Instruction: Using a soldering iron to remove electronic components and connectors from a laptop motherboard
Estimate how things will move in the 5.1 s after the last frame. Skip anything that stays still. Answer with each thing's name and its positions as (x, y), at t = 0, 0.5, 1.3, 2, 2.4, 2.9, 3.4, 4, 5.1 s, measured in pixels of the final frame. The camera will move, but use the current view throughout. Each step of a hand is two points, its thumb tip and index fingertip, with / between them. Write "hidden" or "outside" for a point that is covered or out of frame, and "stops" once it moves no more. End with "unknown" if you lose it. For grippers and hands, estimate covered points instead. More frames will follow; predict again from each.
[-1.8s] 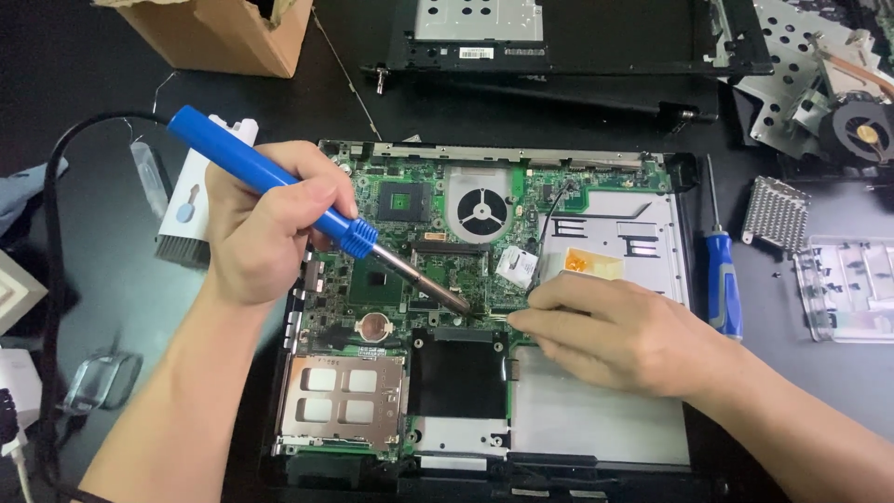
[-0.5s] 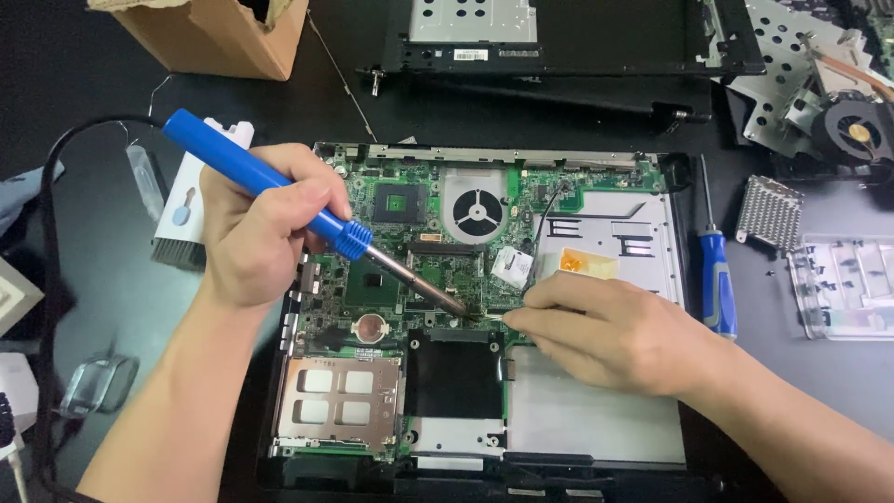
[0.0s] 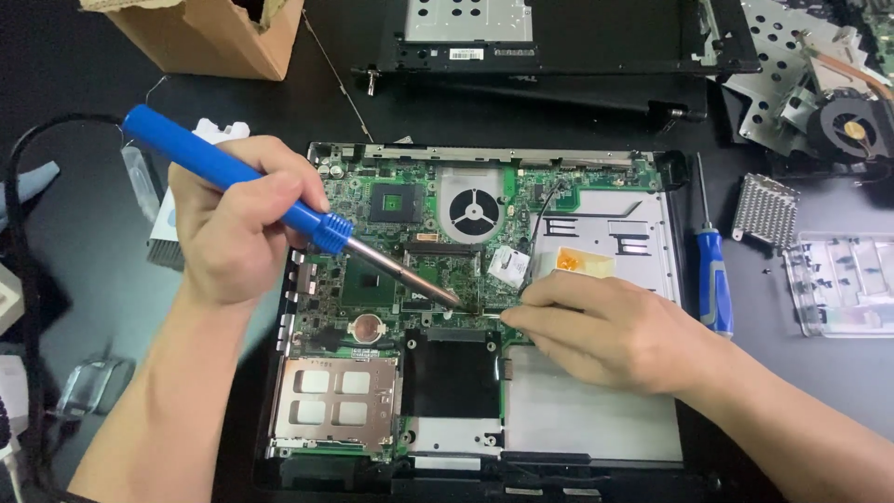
blue-handled soldering iron: (303, 218) (322, 227) (358, 240) (326, 229) stops
left hand: (292, 174)/(325, 201) (315, 178)/(342, 213) (358, 202)/(378, 234) (325, 184)/(347, 215) stops

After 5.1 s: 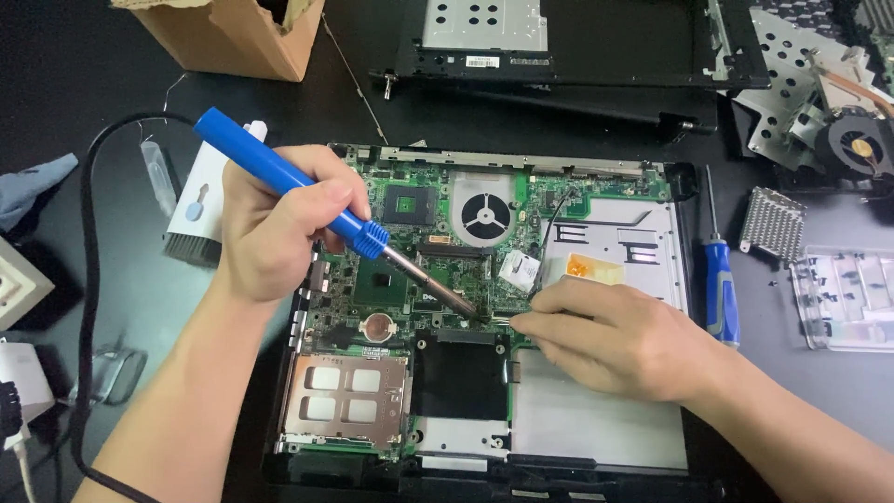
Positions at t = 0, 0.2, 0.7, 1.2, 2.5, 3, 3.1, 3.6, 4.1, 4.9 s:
metal tweezers: (507, 320) (508, 321) (574, 294) (575, 282) (595, 259) (626, 245) (628, 241) (609, 240) (621, 251) (516, 327)
small tub of orange flux: (594, 270) (594, 270) (594, 270) (594, 270) (594, 270) (594, 270) (594, 270) (573, 258) (578, 249) (586, 242)
right hand: (542, 337)/(522, 319) (540, 334)/(523, 319) (560, 278)/(553, 290) (556, 270)/(547, 271) (587, 247)/(582, 239) (608, 240)/(596, 243) (615, 235)/(599, 239) (595, 236)/(581, 238) (596, 239)/(583, 256) (525, 366)/(534, 344)

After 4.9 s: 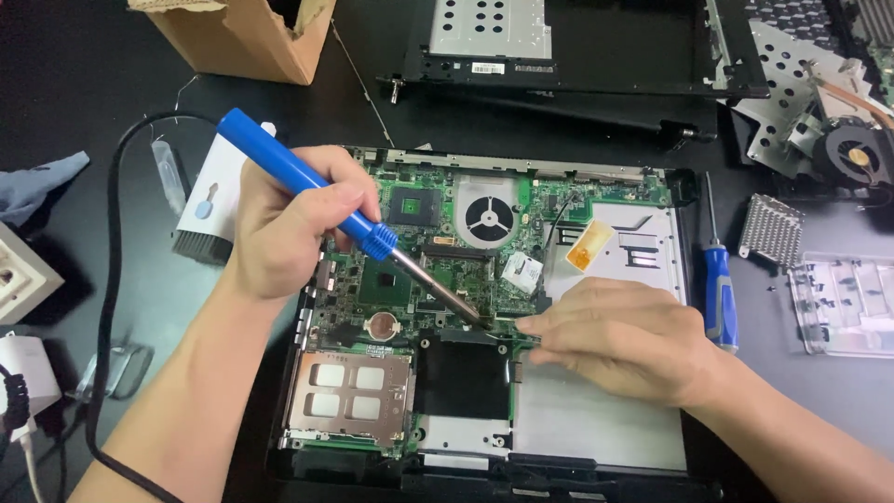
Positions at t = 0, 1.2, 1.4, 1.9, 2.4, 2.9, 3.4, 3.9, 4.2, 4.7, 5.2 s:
left hand: (357, 185)/(376, 219) (340, 178)/(363, 209) (343, 178)/(365, 209) (344, 178)/(364, 212) (344, 176)/(363, 210) (349, 175)/(365, 213) stops
right hand: (528, 364)/(537, 342) (531, 349)/(537, 344) (532, 345)/(539, 340) (547, 334)/(538, 340) (538, 338)/(541, 334) (532, 337)/(541, 336) (535, 335)/(540, 334) (533, 337)/(541, 332) (530, 336)/(540, 338) (527, 344)/(538, 342) (527, 344)/(536, 342)

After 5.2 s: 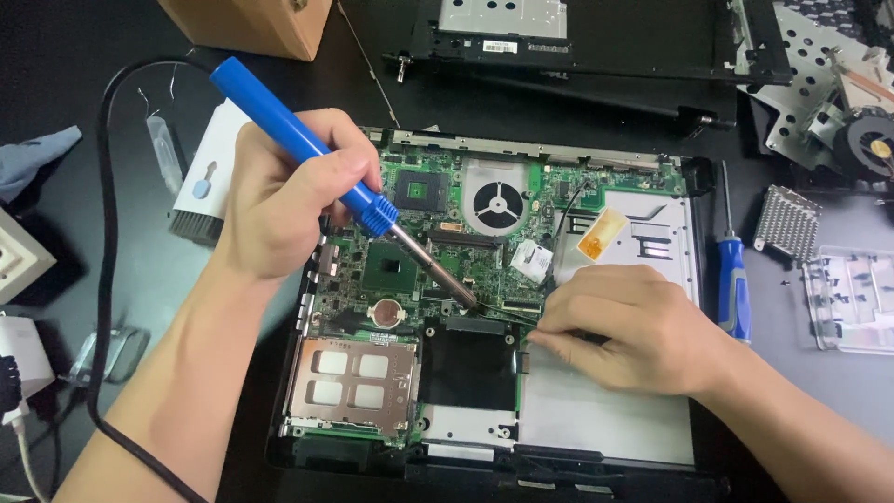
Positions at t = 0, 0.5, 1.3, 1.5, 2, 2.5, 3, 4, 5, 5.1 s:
left hand: (363, 154)/(378, 191) (365, 153)/(376, 191) (369, 149)/(376, 186) (371, 148)/(378, 184) (373, 144)/(380, 185) stops

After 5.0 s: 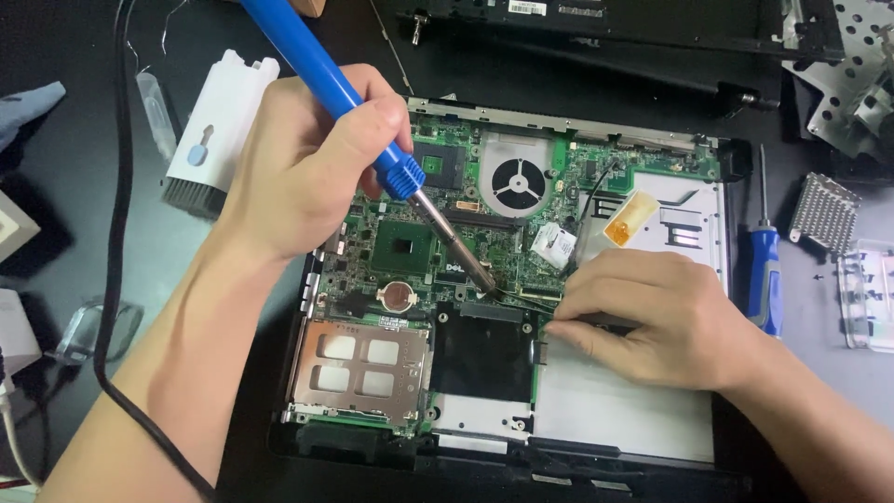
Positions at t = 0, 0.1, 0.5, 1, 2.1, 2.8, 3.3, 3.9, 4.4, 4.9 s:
left hand: (398, 107)/(402, 162) (397, 103)/(402, 160) (398, 103)/(402, 162) (396, 107)/(400, 157) (400, 101)/(405, 162) (410, 110)/(404, 172) (415, 106)/(385, 174) (418, 112)/(383, 177) (416, 113)/(385, 178) (418, 115)/(392, 176)

